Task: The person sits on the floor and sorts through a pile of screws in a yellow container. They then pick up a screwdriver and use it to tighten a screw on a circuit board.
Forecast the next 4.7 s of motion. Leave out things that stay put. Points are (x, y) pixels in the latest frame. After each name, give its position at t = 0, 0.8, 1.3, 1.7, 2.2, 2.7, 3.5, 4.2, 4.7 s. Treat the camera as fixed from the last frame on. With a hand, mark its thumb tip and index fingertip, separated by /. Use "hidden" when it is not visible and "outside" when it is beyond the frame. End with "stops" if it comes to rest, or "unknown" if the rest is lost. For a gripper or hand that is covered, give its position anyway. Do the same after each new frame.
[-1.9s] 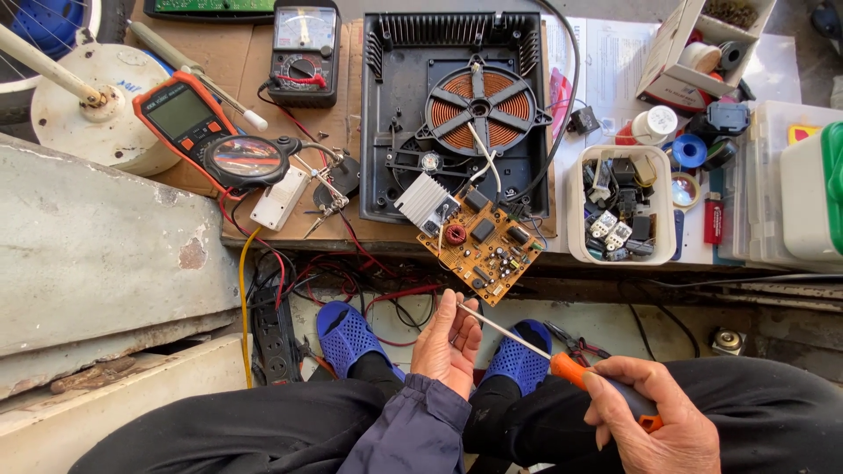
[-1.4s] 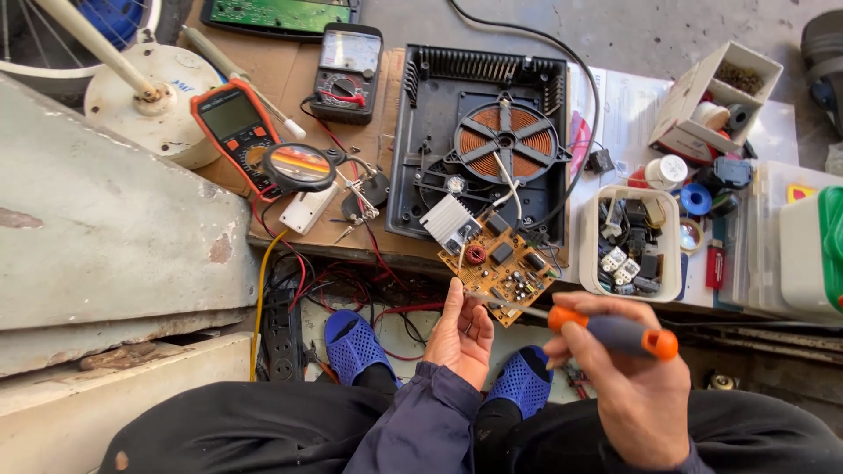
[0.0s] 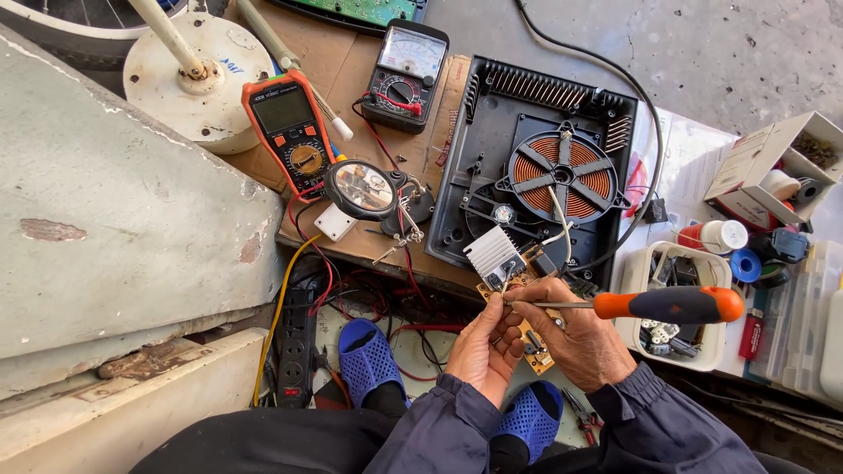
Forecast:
orange and dark grey screwdriver: (614, 305) (587, 246) (581, 245) (576, 247) (568, 249) (553, 249) (507, 222) (566, 264) (564, 264)
left hand: (496, 298)/(509, 300) (471, 286)/(478, 282) (481, 281)/(488, 283) (480, 283)/(487, 290) (480, 284)/(487, 288) (487, 284)/(489, 288) (501, 289)/(493, 288) stops
right hand: (521, 309)/(512, 301) (509, 267)/(509, 268) (508, 268)/(509, 267) (507, 268)/(508, 268) (501, 270)/(502, 268) (498, 272)/(502, 272) (495, 274)/(496, 264) (514, 277)/(516, 271) (511, 275)/(514, 272)

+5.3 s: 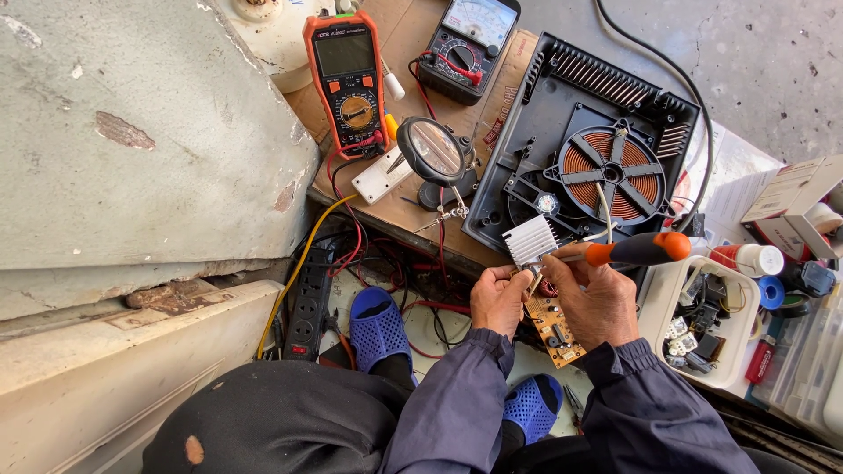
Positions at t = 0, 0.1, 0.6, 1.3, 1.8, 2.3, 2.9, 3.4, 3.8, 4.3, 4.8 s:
orange and dark grey screwdriver: (601, 254) (600, 253) (597, 252) (603, 250) (600, 249) (602, 254) (604, 249) (601, 247) (596, 236) (597, 232) (604, 227)
right hand: (550, 260)/(557, 258) (549, 259)/(557, 259) (546, 259)/(549, 254) (545, 256)/(555, 261) (548, 263)/(552, 256) (546, 257)/(555, 262) (546, 255)/(550, 258) (541, 260)/(542, 256) stops

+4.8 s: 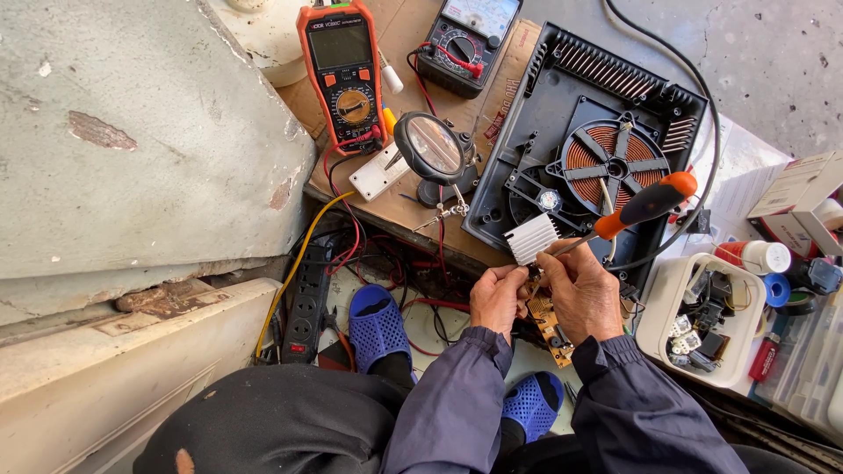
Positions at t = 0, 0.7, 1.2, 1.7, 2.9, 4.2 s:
orange and dark grey screwdriver: (610, 225) (607, 245) (606, 246) (599, 249) (620, 279) (603, 266)
left hand: (526, 271)/(521, 271) (526, 271)/(522, 271) (522, 273)/(516, 272) (612, 264)/(615, 236) (527, 275)/(510, 278) (530, 270)/(520, 271)
right hand: (542, 255)/(545, 254) (542, 256)/(547, 264) (539, 261)/(546, 266) (547, 276)/(562, 271) (608, 283)/(626, 270) (613, 268)/(615, 236)

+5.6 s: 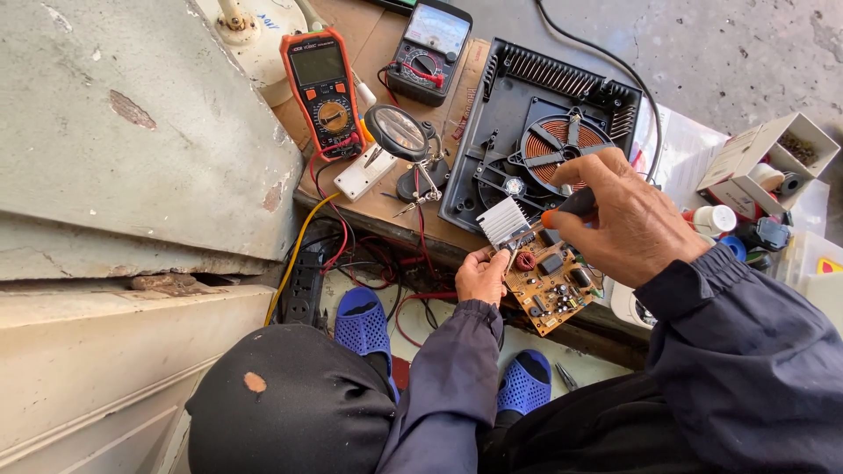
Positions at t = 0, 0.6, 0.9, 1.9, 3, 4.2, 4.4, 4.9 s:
orange and dark grey screwdriver: (552, 219) (558, 220) (557, 220) (554, 225) (556, 221) (550, 228) (555, 229) (774, 374)
left hand: (505, 250)/(495, 252) (505, 251)/(494, 252) (506, 250)/(494, 251) (506, 251)/(494, 252) (505, 251)/(493, 251) (504, 250)/(493, 251) (505, 251)/(494, 251) (459, 273)/(457, 257)
right hand: (550, 213)/(556, 182) (555, 201)/(584, 197) (565, 210)/(568, 190) (550, 214)/(579, 209) (547, 217)/(572, 214) (553, 229)/(556, 208) (565, 224)/(566, 206) (753, 384)/(744, 375)

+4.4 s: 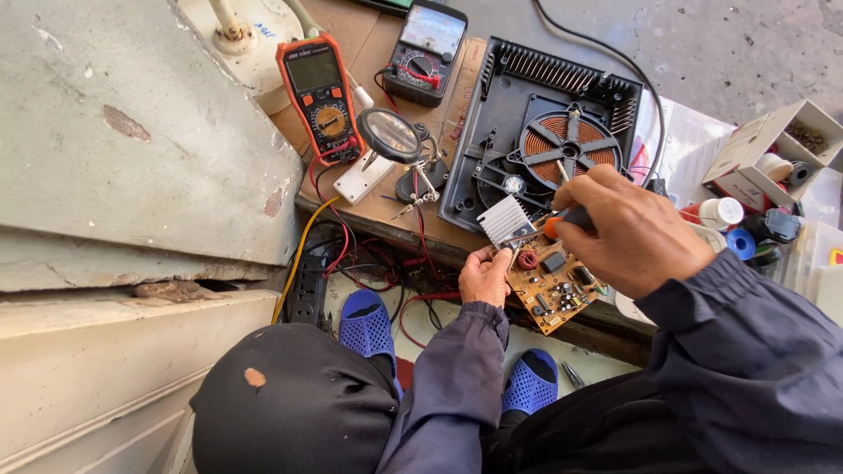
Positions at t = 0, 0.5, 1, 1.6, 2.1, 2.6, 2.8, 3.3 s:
orange and dark grey screwdriver: (553, 228) (784, 370) (704, 273) (654, 261) stops
left hand: (506, 251)/(496, 251) (461, 274)/(459, 258) (522, 315)/(529, 301) (558, 292)/(586, 284) (547, 275)/(597, 272) (521, 234)/(551, 221) (530, 230)/(558, 218) (621, 233)/(676, 227)
right hand: (561, 223)/(563, 204) (762, 381)/(753, 371) (710, 296)/(706, 286) (833, 375)/(822, 367) (587, 344)/(590, 332) (573, 278)/(568, 273) (580, 277)/(572, 278) (683, 306)/(680, 307)

